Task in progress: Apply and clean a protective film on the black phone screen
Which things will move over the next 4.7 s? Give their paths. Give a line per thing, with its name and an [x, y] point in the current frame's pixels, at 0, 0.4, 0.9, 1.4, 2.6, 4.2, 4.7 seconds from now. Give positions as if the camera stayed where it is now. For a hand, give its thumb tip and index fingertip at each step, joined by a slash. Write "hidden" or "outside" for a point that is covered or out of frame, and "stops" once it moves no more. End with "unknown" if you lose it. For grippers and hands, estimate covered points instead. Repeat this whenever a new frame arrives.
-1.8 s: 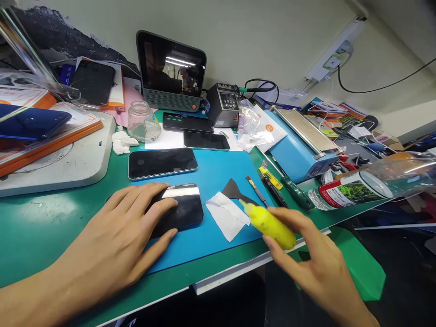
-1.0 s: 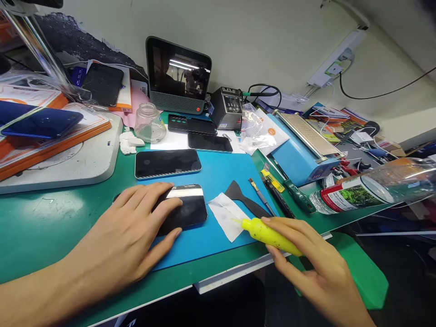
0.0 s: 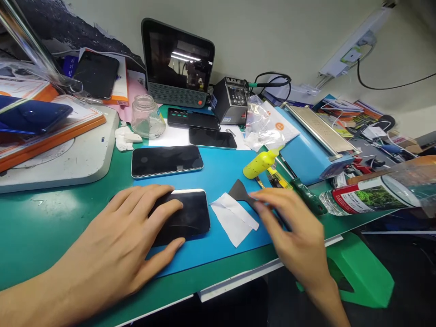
white cleaning cloth: [234, 219] [232, 223] [231, 222] [232, 196] [208, 203] [232, 194] [239, 207]
right hand: [260, 201]/[252, 190] [233, 210]/[224, 210] [230, 208]/[223, 209] [232, 191]/[233, 199] [223, 215]/[207, 204] [236, 195]/[234, 191] unknown

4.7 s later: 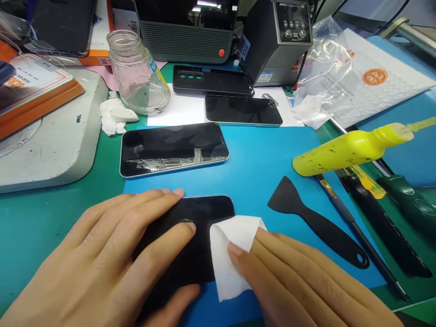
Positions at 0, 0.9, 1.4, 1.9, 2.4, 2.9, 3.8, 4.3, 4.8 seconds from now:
yellow squeeze bottle with needle tip: [346, 151] [346, 151] [346, 151] [346, 151] [346, 151] [347, 152] [268, 292] [377, 303] [424, 164]
white cleaning cloth: [305, 248] outside hidden hidden hidden hidden outside outside hidden
left hand: [176, 268]/[188, 229] [190, 269]/[185, 222] unknown

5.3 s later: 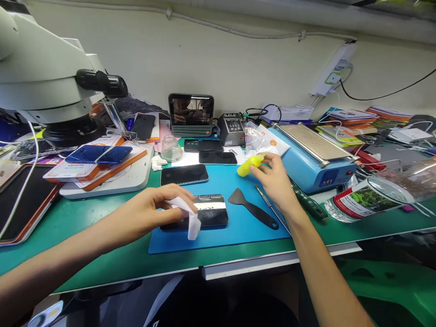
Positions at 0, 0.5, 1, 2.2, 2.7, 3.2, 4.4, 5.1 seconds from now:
white cleaning cloth: [187, 214] [200, 211] [219, 192] [212, 209] [210, 205] [208, 210] [201, 191] [201, 212]
left hand: [190, 210]/[192, 215] [204, 211]/[206, 194] [175, 213]/[183, 192] [165, 233]/[169, 196] unknown
right hand: [247, 165]/[255, 155] [202, 216]/[204, 197] [230, 195]/[224, 191] [198, 251]/[209, 213] [195, 246]/[208, 210] [195, 244]/[201, 211] [186, 228]/[200, 201] [181, 250]/[195, 216]

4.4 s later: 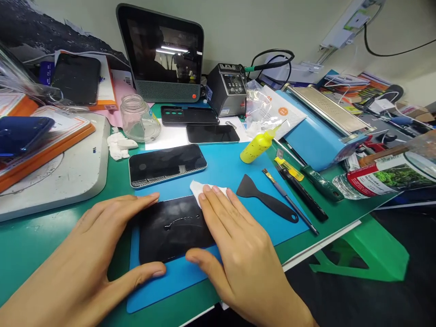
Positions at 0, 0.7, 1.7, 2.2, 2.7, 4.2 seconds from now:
white cleaning cloth: [204, 191] [207, 224] [179, 203] [169, 208] [154, 199] [168, 239]
right hand: [190, 264]/[203, 206] [186, 300]/[200, 231] [160, 284]/[176, 220] [150, 269]/[162, 216] [133, 280]/[151, 217] outside/[157, 240]

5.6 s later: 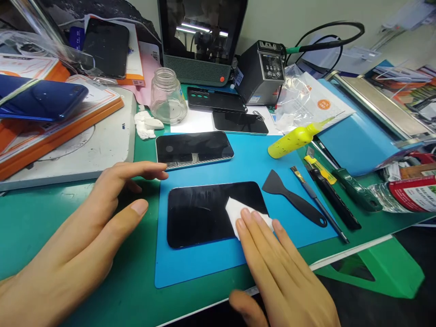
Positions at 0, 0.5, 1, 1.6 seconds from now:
white cleaning cloth: [242, 213] [251, 199] [251, 193] [193, 220]
right hand: [223, 278]/[237, 220] [238, 255]/[246, 207] [243, 251]/[250, 207] [211, 266]/[198, 231]

